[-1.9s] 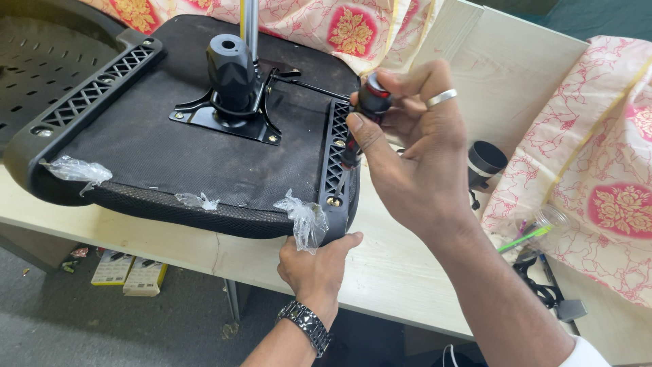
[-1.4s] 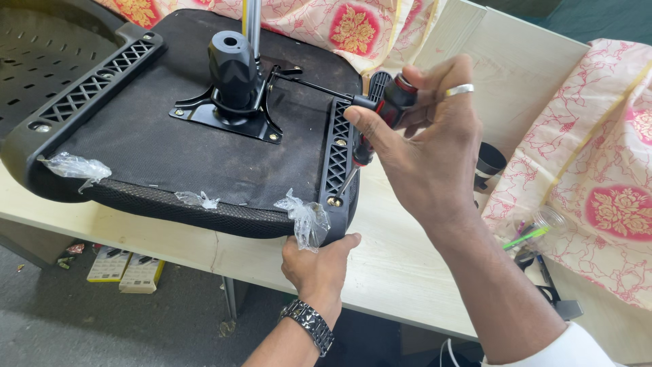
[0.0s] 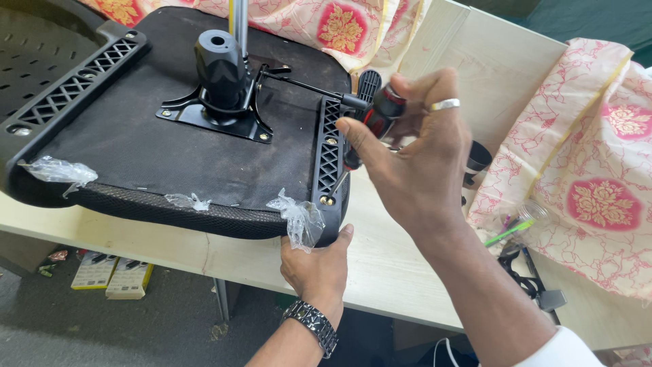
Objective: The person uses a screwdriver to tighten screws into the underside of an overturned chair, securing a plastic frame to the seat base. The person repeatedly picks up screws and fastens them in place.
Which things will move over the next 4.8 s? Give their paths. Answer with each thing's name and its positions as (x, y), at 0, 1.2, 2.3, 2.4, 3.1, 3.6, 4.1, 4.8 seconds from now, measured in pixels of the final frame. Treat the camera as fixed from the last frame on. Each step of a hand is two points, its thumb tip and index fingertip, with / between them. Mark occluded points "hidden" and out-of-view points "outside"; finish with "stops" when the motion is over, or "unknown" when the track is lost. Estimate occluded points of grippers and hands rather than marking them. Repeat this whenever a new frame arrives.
left hand: (350, 230)/(318, 226) (351, 230)/(316, 229) (350, 230)/(313, 227) (350, 230)/(313, 227) (355, 238)/(322, 233) (355, 238)/(322, 233) (356, 238)/(330, 236) (356, 236)/(327, 239)
right hand: (349, 129)/(394, 93) (364, 122)/(406, 94) (361, 119)/(408, 93) (359, 120)/(407, 94) (364, 124)/(404, 93) (360, 116)/(401, 82) (351, 125)/(398, 97) (349, 129)/(390, 97)

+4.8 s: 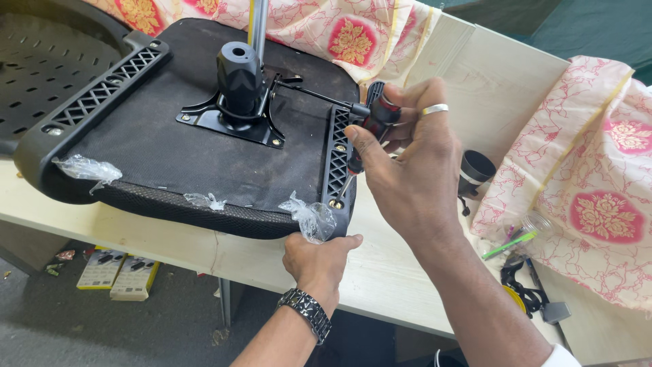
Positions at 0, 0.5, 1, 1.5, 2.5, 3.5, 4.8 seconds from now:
red and black screwdriver: (363, 146) (385, 140) (454, 167) (414, 288) (445, 320) (448, 299) (450, 279)
left hand: (359, 236)/(332, 239) (356, 234)/(328, 232) (353, 234)/(321, 238) (355, 259)/(309, 267) (501, 286)/(509, 289) (497, 292)/(503, 294) (525, 183)/(527, 182)
right hand: (358, 132)/(396, 104) (369, 126)/(405, 112) (485, 141)/(525, 137) (441, 271)/(436, 277) (472, 307)/(467, 311) (468, 291)/(467, 303) (481, 274)/(470, 269)

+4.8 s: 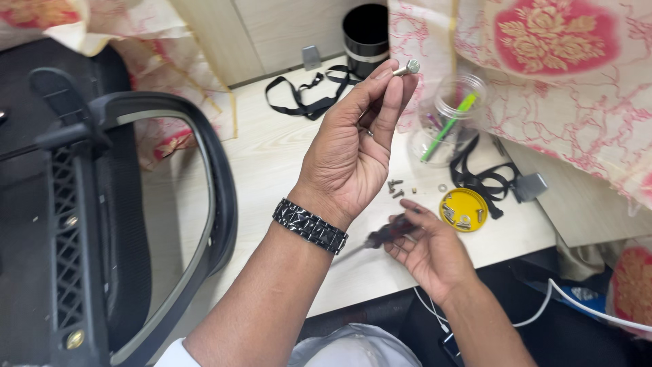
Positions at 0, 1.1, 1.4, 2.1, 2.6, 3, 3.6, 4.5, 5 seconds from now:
red and black screwdriver: (375, 240) (389, 296) (423, 287) (500, 164) (507, 207) hidden hidden (540, 194) (523, 189)
long silver bolt: hidden hidden hidden (377, 242) (364, 239) (366, 240) (362, 236) (317, 250) (326, 244)
silver socket-head bolt: (406, 68) (339, 239) (386, 223) hidden hidden hidden hidden hidden hidden
left hand: (380, 82)/(393, 67) (332, 228)/(336, 246) (371, 218)/(371, 235) (399, 243)/(399, 250) (384, 236)/(386, 243) (385, 236)/(387, 244) (380, 234)/(384, 241) (335, 252)/(341, 256) (344, 245)/(348, 250)
right hand: (410, 214)/(402, 204) (345, 242)/(349, 239) (400, 228)/(399, 225) (489, 170)/(501, 169) (478, 169)/(483, 180) (480, 165)/(491, 173) (486, 158)/(505, 154) (497, 159)/(528, 167) (493, 152)/(516, 146)

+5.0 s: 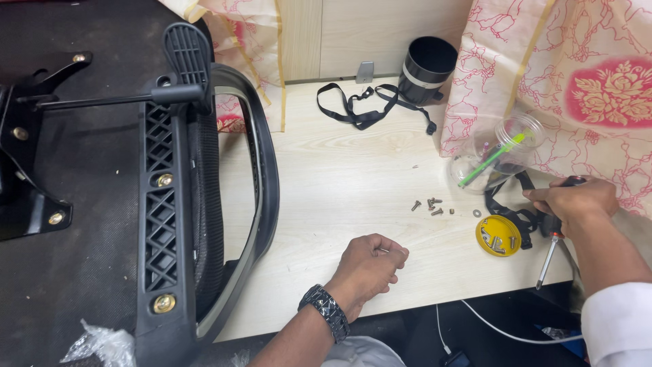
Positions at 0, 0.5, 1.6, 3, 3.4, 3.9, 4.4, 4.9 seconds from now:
red and black screwdriver: (556, 231) (566, 243) (373, 247) (236, 192) (231, 191) (232, 191) (235, 193) (238, 194)
long silver bolt: (384, 251) (405, 250) (234, 138) hidden hidden hidden (179, 77) hidden
left hand: (406, 254)/(404, 260) (426, 252)/(424, 258) (250, 150)/(247, 126) (136, 88)/(149, 93) (134, 92)/(142, 93) (145, 19)/(143, 19) (175, 64)/(171, 51) (179, 80)/(181, 66)
right hand: (532, 193)/(554, 191) (561, 195)/(575, 191) (385, 185)/(368, 199) (176, 143)/(205, 145) (181, 146)/(201, 141) (179, 143)/(198, 146) stops

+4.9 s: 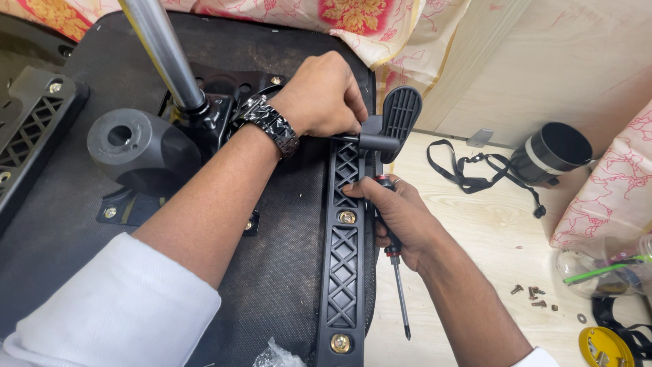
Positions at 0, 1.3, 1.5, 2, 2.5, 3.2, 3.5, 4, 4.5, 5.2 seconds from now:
red and black screwdriver: (393, 252) (508, 39) (447, 15) (413, 38) (403, 36) (392, 29) (393, 37) (395, 30) (405, 39) (384, 30)
right hand: (349, 188)/(361, 194) (550, 7)/outside outside (418, 3)/outside (400, 8)/outside outside (385, 7)/outside (387, 3)/outside (407, 10)/outside outside

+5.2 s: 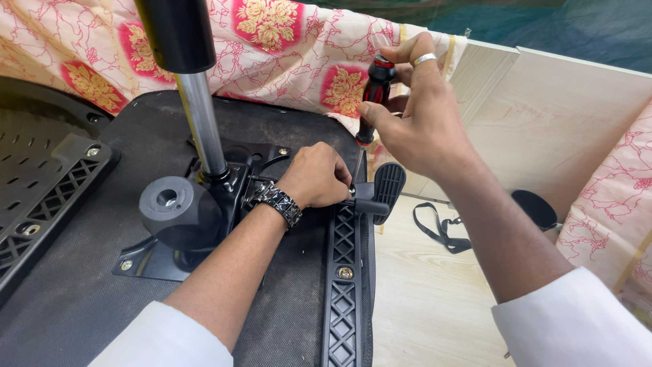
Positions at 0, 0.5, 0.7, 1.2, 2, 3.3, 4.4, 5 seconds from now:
red and black screwdriver: (368, 124) (376, 127) (382, 127) (362, 130) (469, 185) (466, 244) outside outside
long silver bolt: (352, 190) (351, 193) (350, 192) (353, 194) hidden hidden hidden (509, 338)
left hand: (346, 193)/(346, 186) (343, 193)/(345, 186) (347, 196)/(345, 185) (347, 195)/(345, 187) (342, 188)/(348, 184) (346, 183)/(325, 181) (487, 348)/(473, 337) (505, 339)/(501, 324)
right hand: (361, 102)/(394, 57) (363, 101)/(409, 64) (376, 96)/(419, 63) (353, 106)/(381, 65) (504, 152)/(545, 146) (497, 215)/(526, 212) outside (531, 355)/(535, 357)

